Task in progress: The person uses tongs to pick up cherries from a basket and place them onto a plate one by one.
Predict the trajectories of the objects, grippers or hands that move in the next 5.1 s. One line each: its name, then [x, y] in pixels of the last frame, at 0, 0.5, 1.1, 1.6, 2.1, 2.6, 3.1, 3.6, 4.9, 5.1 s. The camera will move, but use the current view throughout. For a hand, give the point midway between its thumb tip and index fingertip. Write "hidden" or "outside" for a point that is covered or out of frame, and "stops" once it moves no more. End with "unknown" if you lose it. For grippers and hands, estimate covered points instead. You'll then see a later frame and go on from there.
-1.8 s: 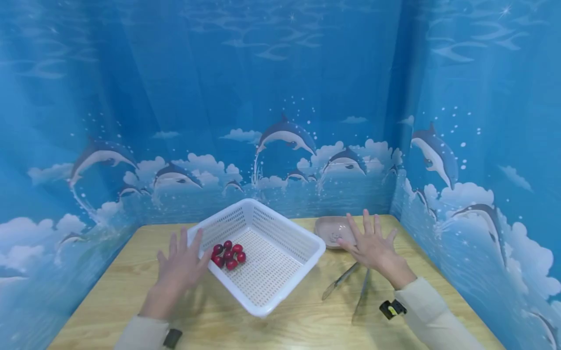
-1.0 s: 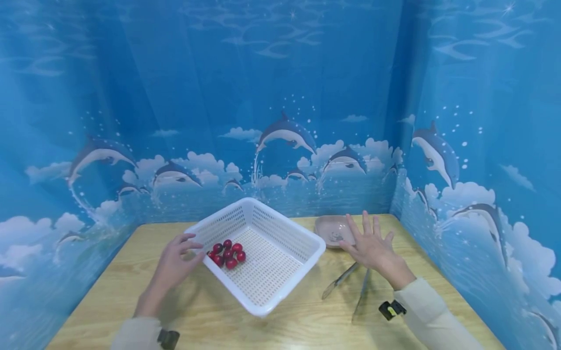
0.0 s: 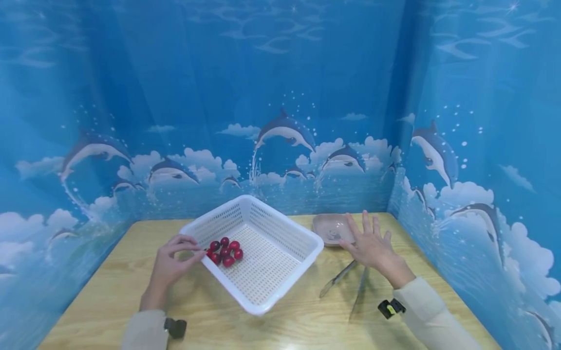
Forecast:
metal tongs: [350, 283] [350, 283] [350, 283] [350, 283] [350, 283] [350, 281] [350, 282] [348, 282] [344, 275] [345, 269]
right hand: [343, 228] [346, 227] [353, 236] [363, 254] [366, 263] [363, 271] [362, 274] [355, 276] [355, 271] [356, 268]

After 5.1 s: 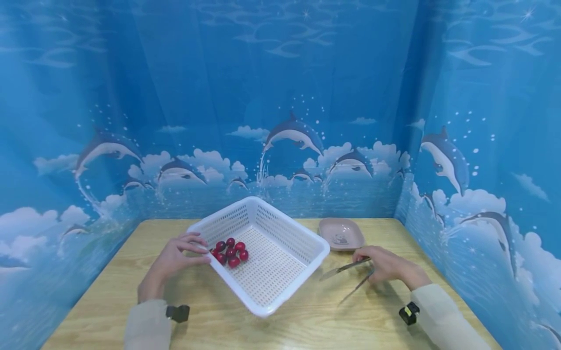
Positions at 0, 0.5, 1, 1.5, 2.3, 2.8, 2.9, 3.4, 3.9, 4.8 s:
metal tongs: [352, 274] [354, 258] [343, 247] [327, 234] [306, 228] [295, 227] [293, 227] [283, 224] [272, 226] [259, 234]
right hand: [362, 273] [362, 258] [347, 246] [331, 237] [311, 229] [298, 226] [296, 226] [288, 222] [278, 222] [263, 232]

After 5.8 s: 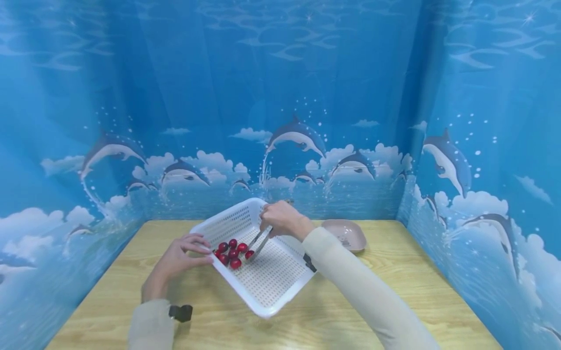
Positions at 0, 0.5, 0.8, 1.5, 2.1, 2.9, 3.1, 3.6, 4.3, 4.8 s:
metal tongs: [263, 237] [263, 235] [264, 233] [273, 226] [278, 224] [296, 220] [300, 219] [313, 216] [330, 213] [339, 211]
red cherry: [249, 255] [248, 252] [247, 251] [246, 242] [250, 237] [266, 231] [269, 230] [282, 226] [299, 221] [307, 219]
right hand: [264, 235] [264, 234] [266, 233] [272, 227] [279, 224] [299, 221] [303, 219] [316, 217] [333, 215] [341, 214]

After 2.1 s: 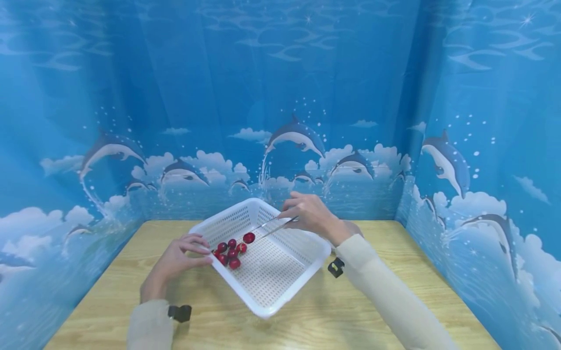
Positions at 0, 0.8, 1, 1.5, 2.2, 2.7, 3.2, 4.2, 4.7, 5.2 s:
metal tongs: [277, 224] [295, 220] [299, 219] [312, 216] [329, 213] [338, 211] [347, 212] [355, 217] [357, 223] [356, 225]
red cherry: [249, 237] [265, 231] [269, 230] [282, 226] [299, 221] [307, 219] [317, 217] [330, 221] [333, 226] [334, 230]
right hand: [278, 224] [299, 221] [303, 219] [315, 217] [332, 215] [340, 214] [350, 215] [360, 220] [360, 225] [360, 227]

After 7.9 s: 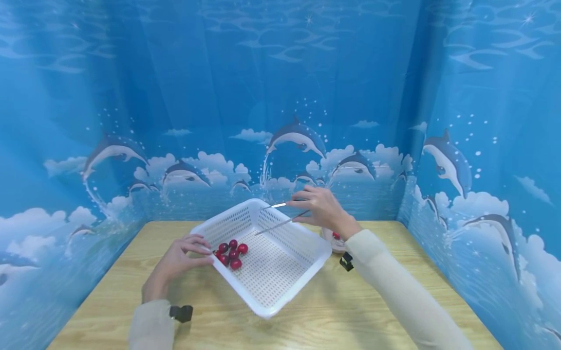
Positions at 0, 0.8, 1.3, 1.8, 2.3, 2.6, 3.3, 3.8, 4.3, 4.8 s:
metal tongs: [287, 214] [271, 219] [261, 225] [259, 230] [258, 233] [257, 231] [257, 234] [256, 235] [257, 231] [259, 225]
red cherry: [243, 249] [243, 249] [243, 249] [243, 249] [244, 249] [242, 247] [242, 250] [241, 249] [241, 246] [236, 238]
right hand: [287, 214] [274, 219] [266, 224] [262, 229] [261, 233] [260, 231] [262, 232] [259, 232] [260, 231] [263, 225]

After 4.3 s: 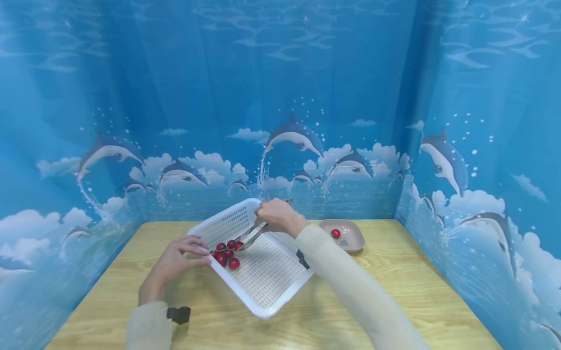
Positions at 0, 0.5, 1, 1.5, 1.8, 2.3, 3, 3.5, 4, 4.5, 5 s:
metal tongs: [255, 231] [257, 225] [266, 221] [274, 218] [279, 218] [284, 219] [303, 215] [319, 212] [331, 211] [341, 212] [348, 215]
red cherry: [238, 246] [233, 238] [238, 233] [244, 229] [248, 229] [252, 229] [268, 223] [284, 220] [296, 217] [308, 215] [316, 217]
right hand: [258, 231] [261, 225] [269, 221] [277, 218] [283, 219] [288, 220] [305, 216] [321, 216] [331, 215] [343, 215] [351, 217]

